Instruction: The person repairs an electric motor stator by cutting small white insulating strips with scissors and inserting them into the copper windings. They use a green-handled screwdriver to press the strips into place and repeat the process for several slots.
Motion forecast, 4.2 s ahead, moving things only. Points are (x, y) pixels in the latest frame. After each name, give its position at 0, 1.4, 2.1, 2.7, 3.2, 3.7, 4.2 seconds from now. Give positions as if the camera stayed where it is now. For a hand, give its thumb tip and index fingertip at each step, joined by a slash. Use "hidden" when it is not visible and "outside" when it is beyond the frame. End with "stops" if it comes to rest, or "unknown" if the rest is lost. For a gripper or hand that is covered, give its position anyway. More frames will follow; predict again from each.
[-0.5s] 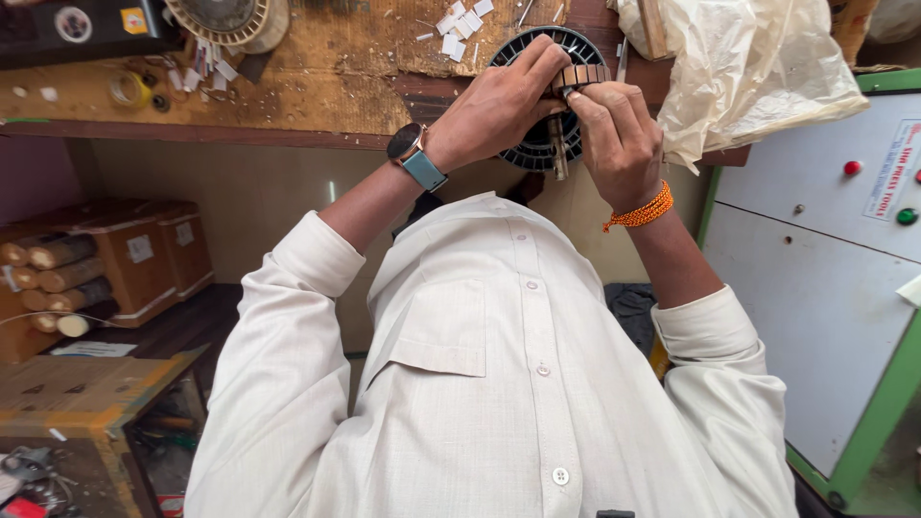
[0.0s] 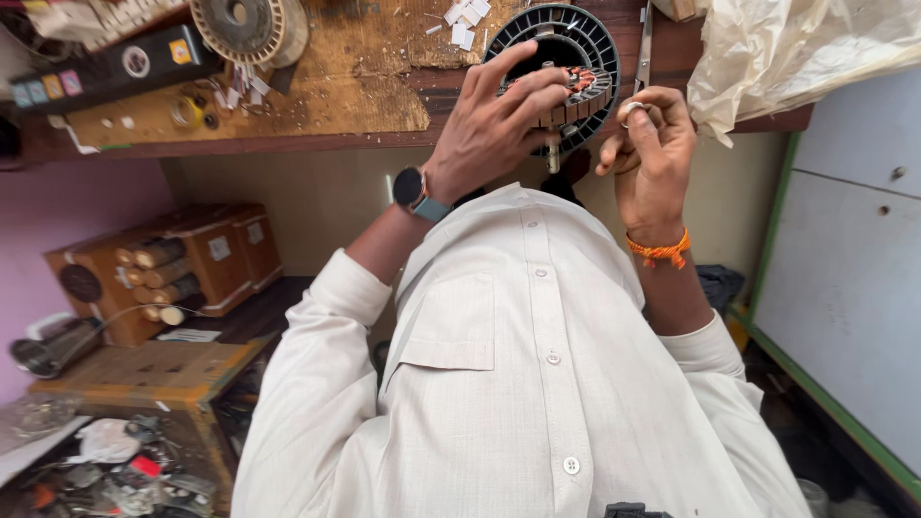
copper-wound motor stator with shaft: (558, 96) (558, 96) (558, 96) (557, 93) (558, 75) (564, 41) (563, 34)
small white insulating strip: (632, 107) (580, 148) (603, 151) (602, 119) (618, 23) stops
green-handled screwdriver: hidden hidden hidden hidden outside outside (689, 18)
left hand: (552, 137)/(557, 92) (569, 152)/(567, 146) (588, 164)/(585, 157) (535, 112)/(553, 70) (550, 99)/(565, 48) (568, 64)/(568, 16) (561, 56)/(563, 0)
right hand: (639, 110)/(637, 99) (572, 152)/(584, 139) (609, 157)/(608, 150) (627, 107)/(628, 106) outside unknown

